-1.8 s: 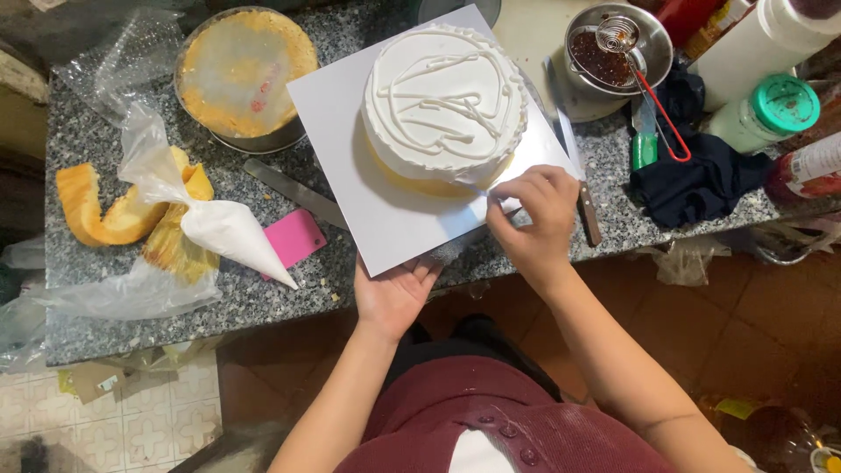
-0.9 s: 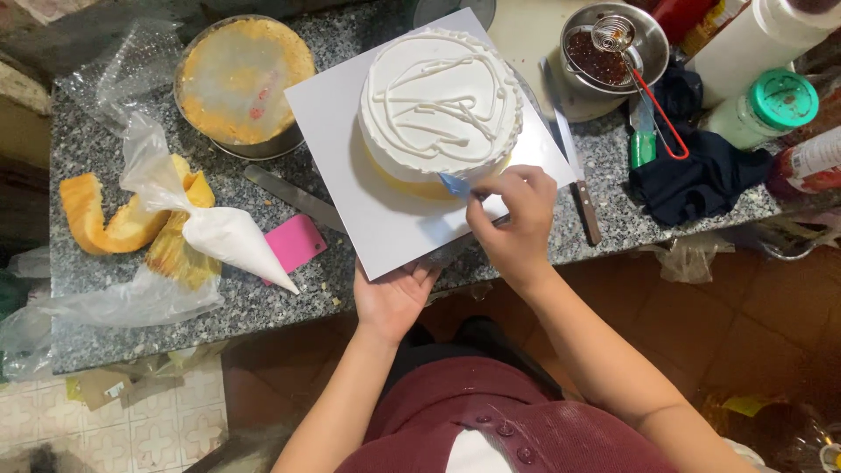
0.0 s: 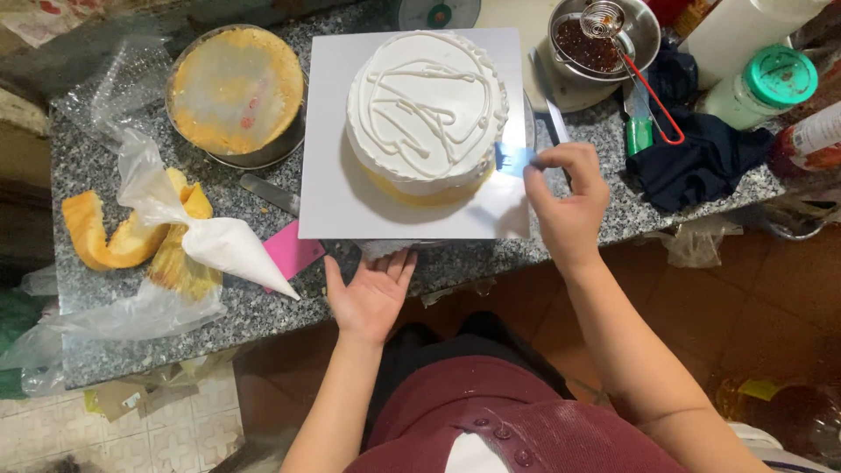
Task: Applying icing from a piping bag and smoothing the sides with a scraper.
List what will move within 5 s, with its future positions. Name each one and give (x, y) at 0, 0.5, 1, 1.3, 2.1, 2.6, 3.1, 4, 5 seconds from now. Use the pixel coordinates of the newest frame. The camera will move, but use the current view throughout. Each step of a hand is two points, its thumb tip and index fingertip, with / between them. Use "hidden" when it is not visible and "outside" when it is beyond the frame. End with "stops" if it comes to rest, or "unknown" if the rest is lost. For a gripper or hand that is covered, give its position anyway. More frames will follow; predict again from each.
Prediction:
small blue plastic scraper: (514, 159) (476, 184) (454, 196) (483, 179) (455, 197) (470, 185) (474, 186) (497, 172) (446, 192)
round metal cake turntable: (392, 246) (355, 231) (344, 221) (341, 218) (351, 221) (346, 213) (338, 204) (457, 233) (443, 237)
left hand: (322, 253)/(367, 243) (338, 255)/(388, 239) (338, 253)/(392, 236) (343, 250)/(393, 233) (338, 248)/(387, 234) (334, 254)/(386, 235) (337, 251)/(389, 233) (332, 253)/(379, 238) (345, 248)/(389, 242)
right hand: (529, 165)/(532, 161) (494, 188)/(492, 184) (469, 199)/(471, 198) (501, 185)/(499, 179) (477, 197)/(474, 201) (486, 191)/(486, 190) (488, 194)/(490, 192) (515, 179)/(512, 176) (465, 199)/(462, 198)

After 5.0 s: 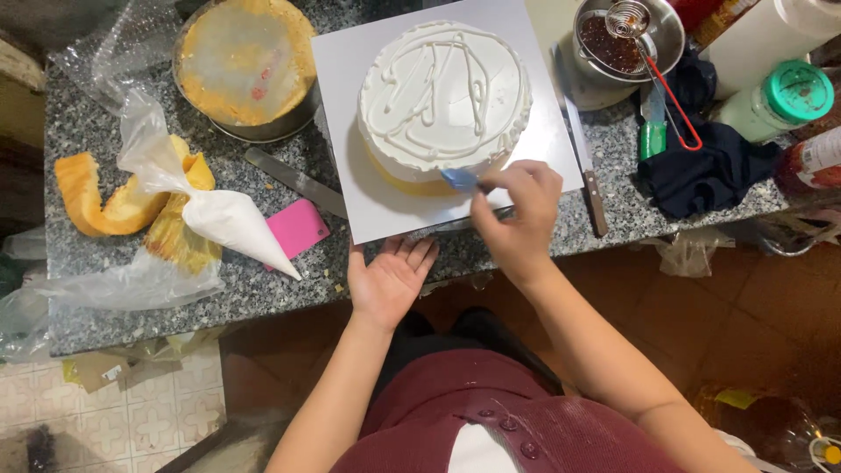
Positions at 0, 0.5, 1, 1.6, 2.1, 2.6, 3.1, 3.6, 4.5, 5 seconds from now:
small blue plastic scraper: (461, 179) (485, 174) (498, 173) (455, 188) (461, 188) (476, 182) (471, 194) (504, 180) (488, 176) (517, 167)
round metal cake turntable: (449, 227) (445, 226) (438, 224) (436, 226) (428, 230) (416, 229) (399, 219) (393, 217) (377, 211) (361, 195)
right hand: (479, 187)/(478, 185) (501, 181)/(504, 180) (511, 175)/(512, 177) (471, 196)/(473, 196) (477, 194)/(481, 191) (492, 184)/(494, 180) (494, 197)/(486, 202) (518, 184)/(517, 188) (505, 181)/(510, 178) (535, 174)/(535, 172)

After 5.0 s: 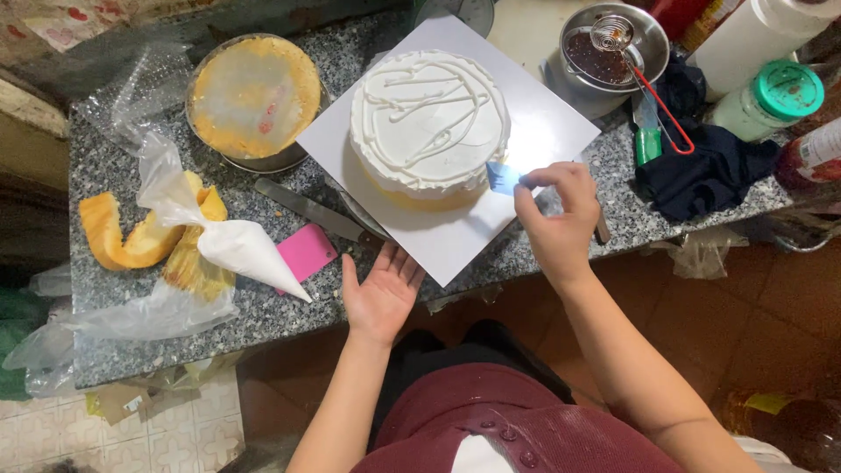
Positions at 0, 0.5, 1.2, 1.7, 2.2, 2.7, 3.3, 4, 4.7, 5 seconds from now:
small blue plastic scraper: (505, 177) (517, 177) (428, 208) (425, 196) (465, 196) (506, 179) (471, 193) (454, 201) (450, 194) (494, 190)
round metal cake turntable: (359, 213) (358, 211) (355, 209) (383, 227) (366, 220) (361, 210) (347, 194) stops
left hand: (342, 255)/(392, 239) (340, 254)/(390, 236) (354, 254)/(399, 243) (367, 253)/(419, 241) (360, 252)/(409, 242) (351, 255)/(399, 242) (351, 256)/(396, 241) stops
right hand: (523, 183)/(522, 182) (529, 188)/(534, 182) (443, 216)/(444, 212) (437, 203)/(438, 202) (480, 202)/(478, 200) (522, 186)/(520, 183) (484, 200)/(488, 199) (466, 205)/(472, 204) (466, 199)/(465, 199) (507, 197)/(508, 195)

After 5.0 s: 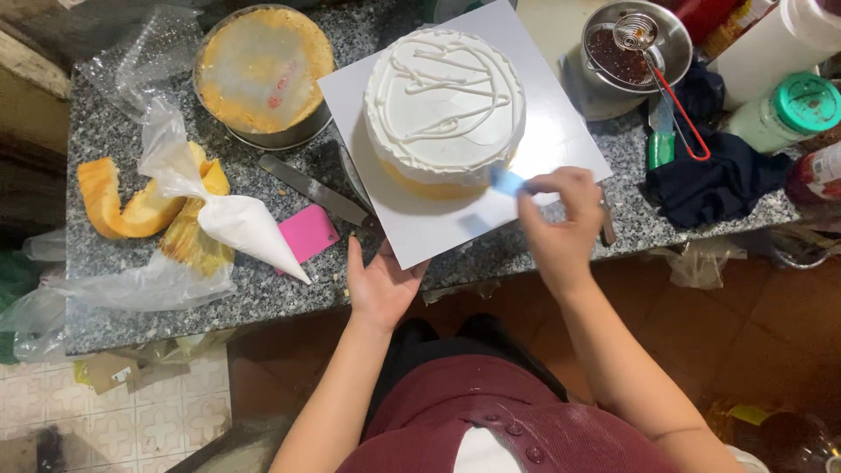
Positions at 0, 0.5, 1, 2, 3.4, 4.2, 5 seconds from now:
small blue plastic scraper: (507, 181) (517, 177) (523, 173) (502, 168) (478, 179) (473, 168) (499, 158)
round metal cake turntable: (352, 172) (348, 174) (344, 166) (339, 141) (344, 157) (341, 127) hidden
left hand: (351, 242)/(396, 226) (355, 243)/(397, 227) (344, 238)/(386, 225) (338, 237)/(383, 231) (374, 233)/(416, 228) (351, 232)/(400, 227) (323, 241)/(382, 226)
right hand: (520, 189)/(522, 187) (527, 189)/(533, 187) (537, 182)/(539, 180) (519, 174)/(520, 175) (496, 185)/(497, 177) (489, 175)/(493, 177) (514, 163)/(519, 161)

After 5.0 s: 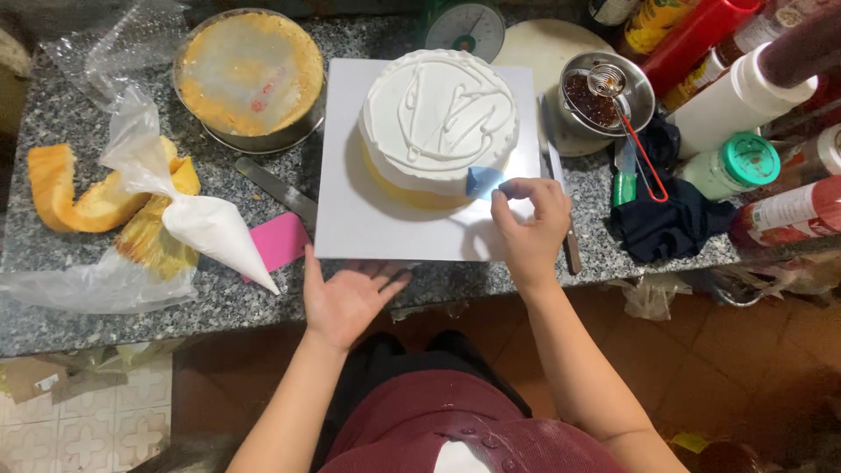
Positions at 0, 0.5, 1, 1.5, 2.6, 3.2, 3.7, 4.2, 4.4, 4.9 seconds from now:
white frosted cake on square white board: (436, 130) (440, 133) (436, 139) (438, 146) (433, 147) (446, 145) (446, 147) (440, 147) (438, 149) (431, 148)
small blue plastic scraper: (484, 183) (496, 185) (496, 187) (501, 192) (453, 121) (473, 225) (471, 209) (491, 207) (496, 197) (498, 194)
round metal cake turntable: hidden hidden (415, 264) (361, 239) (491, 242) hidden hidden (430, 258) (410, 255) (363, 234)
left hand: (300, 244)/(362, 236) (307, 251)/(370, 238) (292, 251)/(348, 237) (282, 254)/(336, 234) (322, 255)/(378, 248) (333, 248)/(385, 239) (326, 248)/(376, 240) (310, 249)/(362, 241) (293, 247)/(347, 233) (283, 248)/(338, 226)
right hand: (496, 188)/(502, 187) (506, 192)/(513, 193) (507, 196)/(516, 195) (510, 200)/(518, 200) (469, 121)/(470, 104) (489, 232)/(488, 231) (485, 213)/(490, 214) (504, 211)/(509, 210) (512, 202)/(518, 201) (509, 199)/(517, 198)

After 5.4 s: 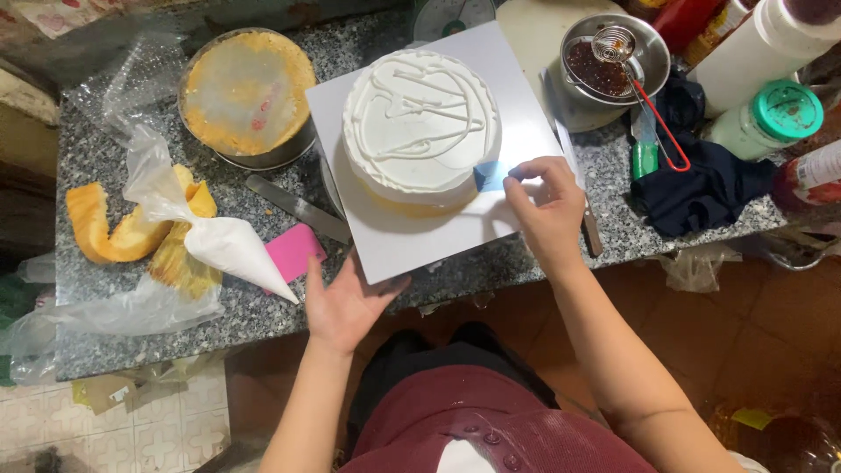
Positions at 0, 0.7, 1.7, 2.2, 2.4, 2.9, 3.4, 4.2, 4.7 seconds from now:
small blue plastic scraper: (490, 176) (464, 208) (445, 209) (438, 193) (454, 188) (473, 191) (486, 198) (434, 198) (454, 215)
round metal cake turntable: (330, 185) (323, 160) (343, 201) (349, 208) (349, 206) (342, 200) (334, 185) stops
left hand: (304, 251)/(362, 234) (337, 256)/(384, 246) (360, 248)/(407, 238) (365, 251)/(417, 240) (363, 253)/(413, 242) (353, 252)/(401, 241) (336, 251)/(381, 237) stops
right hand: (503, 179)/(511, 174) (477, 207)/(479, 212) (457, 215)/(462, 216) (450, 204)/(460, 206) (465, 198)/(477, 200) (486, 195)/(495, 200) (503, 199)/(504, 201) (452, 190)/(449, 192) (470, 205)/(465, 211)

